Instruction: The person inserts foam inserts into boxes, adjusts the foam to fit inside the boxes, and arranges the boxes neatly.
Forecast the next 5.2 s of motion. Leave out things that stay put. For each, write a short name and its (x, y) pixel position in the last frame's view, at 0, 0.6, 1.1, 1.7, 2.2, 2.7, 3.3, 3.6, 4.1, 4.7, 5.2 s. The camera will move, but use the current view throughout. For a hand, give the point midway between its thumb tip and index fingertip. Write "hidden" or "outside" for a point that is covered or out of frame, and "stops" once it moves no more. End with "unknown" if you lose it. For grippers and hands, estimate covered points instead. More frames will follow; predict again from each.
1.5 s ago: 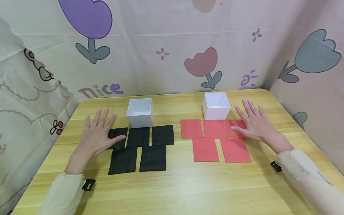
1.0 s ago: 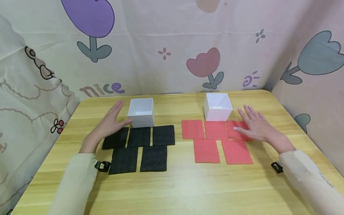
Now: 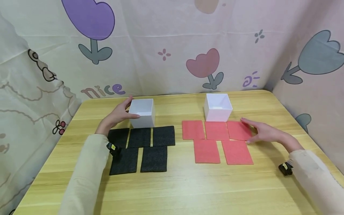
red foam square: (240, 130) (240, 131) (243, 125) (235, 122) (215, 114) (196, 109) (173, 107) (161, 105) (144, 106) (139, 107) (139, 108)
right hand: (242, 131) (242, 133) (245, 128) (237, 124) (216, 115) (197, 109) (171, 107) (158, 106) (141, 106) (136, 108) (137, 109)

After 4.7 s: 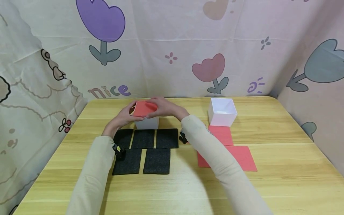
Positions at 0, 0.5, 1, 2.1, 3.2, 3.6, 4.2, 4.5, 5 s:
right hand: (142, 109) (142, 110) (142, 110) (141, 116) (138, 120) (138, 118) (138, 118) (138, 119) (151, 121)

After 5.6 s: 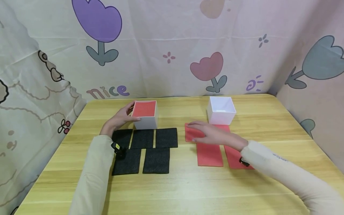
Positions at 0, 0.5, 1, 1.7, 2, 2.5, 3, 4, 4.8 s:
red foam square: (235, 159) (235, 159) (235, 159) (235, 159) (240, 156) (237, 151) (220, 140) (190, 121) (163, 108)
right hand: (186, 135) (212, 147) (232, 152) (241, 157) (240, 159) (236, 154) (218, 141) (189, 120) (161, 108)

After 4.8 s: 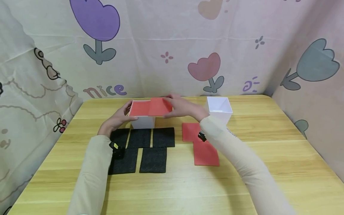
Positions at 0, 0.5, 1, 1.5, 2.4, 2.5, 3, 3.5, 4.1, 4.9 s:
red foam square: (160, 107) (145, 107) (141, 108) stops
right hand: (158, 107) (145, 108) (140, 109) (139, 110) (132, 119) (130, 120) (132, 121) (131, 116) (131, 115) (135, 120)

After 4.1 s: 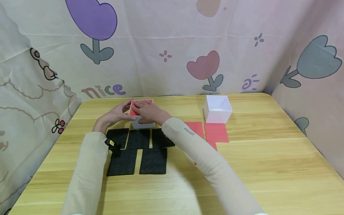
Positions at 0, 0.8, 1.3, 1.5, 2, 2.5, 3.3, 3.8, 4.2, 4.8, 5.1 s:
red foam square: (217, 133) (217, 133) (217, 133) (217, 133) (217, 133) (217, 133) (218, 132) (220, 132) (219, 131) (203, 127) (192, 123)
right hand: (130, 115) (134, 120) (153, 115) (168, 116) (206, 127) (218, 130) (220, 135) (222, 134) (221, 133) (205, 127) (194, 122)

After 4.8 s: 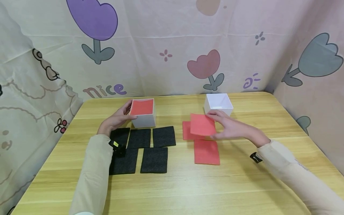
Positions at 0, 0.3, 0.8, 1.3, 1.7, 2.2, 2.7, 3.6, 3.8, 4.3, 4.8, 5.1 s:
red foam square: (203, 125) (192, 121) (175, 113) (162, 107) (152, 105) (142, 106) (141, 107) stops
right hand: (205, 126) (195, 121) (177, 112) (163, 107) (153, 104) (144, 105) (142, 107) (135, 118) (134, 118) (132, 115) stops

